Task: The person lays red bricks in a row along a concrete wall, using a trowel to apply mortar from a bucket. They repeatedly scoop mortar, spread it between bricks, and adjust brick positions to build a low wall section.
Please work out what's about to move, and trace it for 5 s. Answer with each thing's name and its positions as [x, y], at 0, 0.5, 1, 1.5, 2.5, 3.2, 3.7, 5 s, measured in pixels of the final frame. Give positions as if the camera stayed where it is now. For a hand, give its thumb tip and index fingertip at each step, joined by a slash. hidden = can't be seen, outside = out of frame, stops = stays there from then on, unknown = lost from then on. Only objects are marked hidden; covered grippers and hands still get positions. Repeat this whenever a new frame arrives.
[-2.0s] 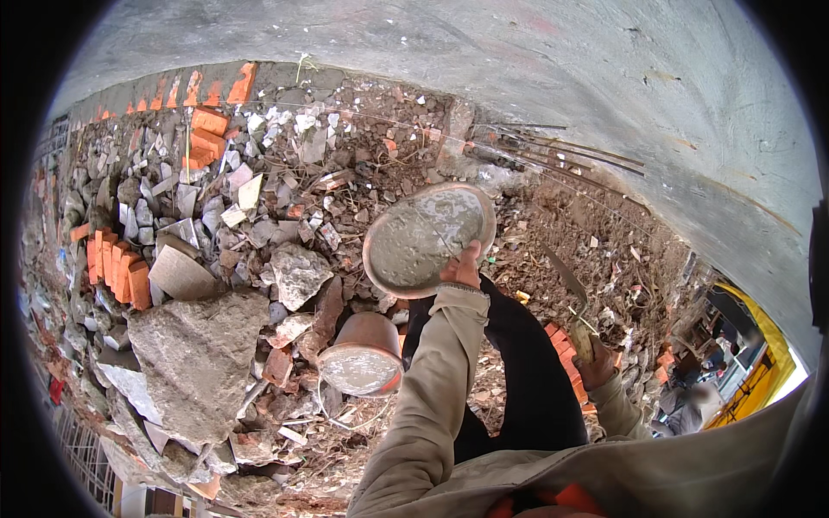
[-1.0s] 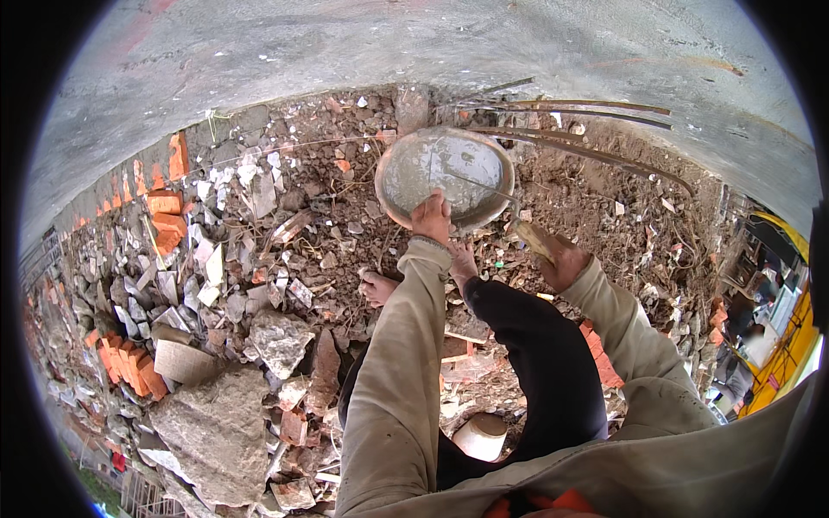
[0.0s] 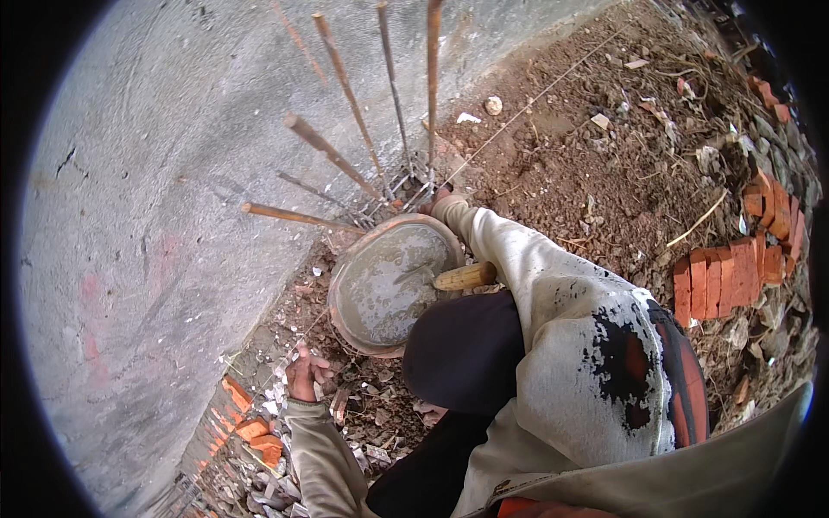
wooden-handled trowel: [439, 281] [439, 281] [439, 269] [422, 260] [301, 303] [269, 362] [324, 328] [322, 321]
left hand: [300, 347]/[325, 361] [316, 387]/[328, 389] [480, 391]/[483, 386] [433, 410]/[439, 410] [296, 366]/[300, 371] [241, 374]/[235, 381] [232, 355]/[232, 353] [275, 425]/[274, 432]
right hand: [430, 204]/[442, 197] [610, 156]/[603, 125] [466, 248]/[448, 238] [495, 236]/[463, 230] [423, 277]/[362, 245] [343, 373]/[339, 301] [435, 353]/[408, 303] [443, 345]/[427, 294]

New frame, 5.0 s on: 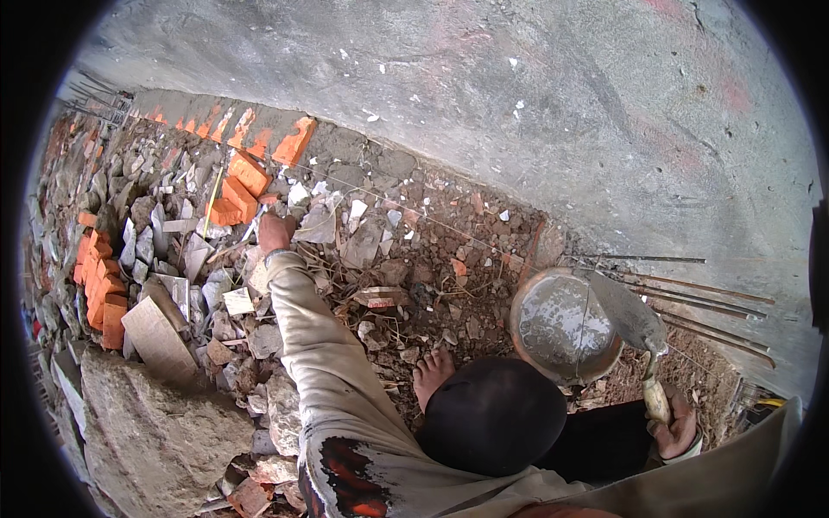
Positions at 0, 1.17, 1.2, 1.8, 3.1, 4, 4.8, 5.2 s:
mortar bucket: [566, 325] [566, 325] [566, 325] [566, 325] [568, 324] [571, 341] stops
wooden-handled trowel: [642, 339] [622, 322] [617, 327] [577, 349] [508, 200] [577, 350] [577, 363] [584, 363]
left hand: [293, 212]/[279, 212] [451, 279]/[404, 235] [494, 309]/[453, 250] [542, 336]/[544, 327] [531, 319]/[523, 305] [537, 350]/[540, 333] [537, 352]/[537, 332] [537, 340]/[536, 327]
right hand: [655, 425]/[658, 394] [646, 356]/[647, 329] [637, 358]/[637, 332] [593, 378]/[583, 361] [562, 253]/[551, 215] [594, 370]/[590, 349] [593, 390]/[584, 370] [603, 388]/[595, 367]

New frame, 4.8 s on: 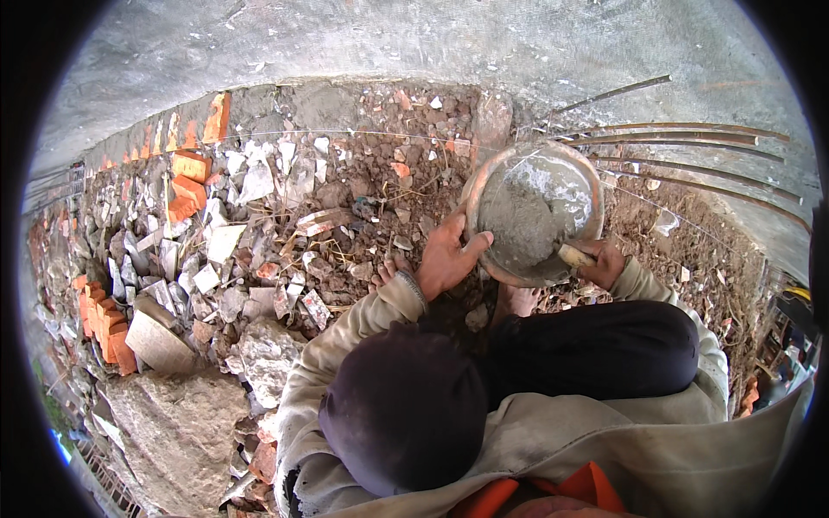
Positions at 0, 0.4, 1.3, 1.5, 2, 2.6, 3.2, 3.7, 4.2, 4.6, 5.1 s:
mortar bucket: [532, 214] [529, 210] [525, 204] [528, 207] [533, 213] [533, 215] [525, 201] [527, 202] [519, 202] stops
wooden-handled trowel: [552, 243] [560, 243] [462, 89] [579, 171] [570, 229] [558, 243] [564, 180] [462, 57] [535, 167] [453, 48] [401, 157]
left hand: [485, 237]/[482, 214] [478, 223]/[477, 208] [468, 209]/[460, 206] [476, 202]/[464, 197] [485, 231]/[475, 214] [497, 240]/[477, 214] [464, 204]/[458, 195] [470, 210]/[458, 205] [458, 198]/[460, 200] [261, 202]/[261, 206] [331, 255]/[327, 258]
right hand: [580, 274]/[563, 250] [591, 270]/[575, 244] [534, 150]/[511, 107] [633, 231]/[621, 187] [588, 252]/[584, 233] [585, 271]/[569, 240] [620, 237]/[595, 193] [537, 114]/[510, 74] [605, 235]/[600, 212] [514, 139]/[502, 124] [418, 227]/[417, 198]

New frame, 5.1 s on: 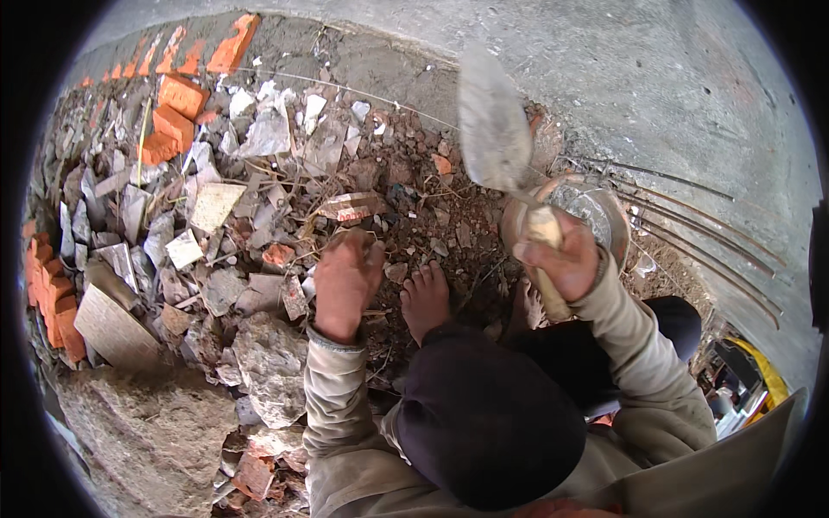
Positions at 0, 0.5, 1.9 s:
wooden-handled trowel: [512, 168] [578, 223] [710, 410]
left hand: [371, 247]/[361, 249] [415, 241]/[406, 233] [327, 117]/[323, 118]
right hand: [516, 250]/[514, 216] [600, 289]/[590, 281] [703, 419]/[695, 415]

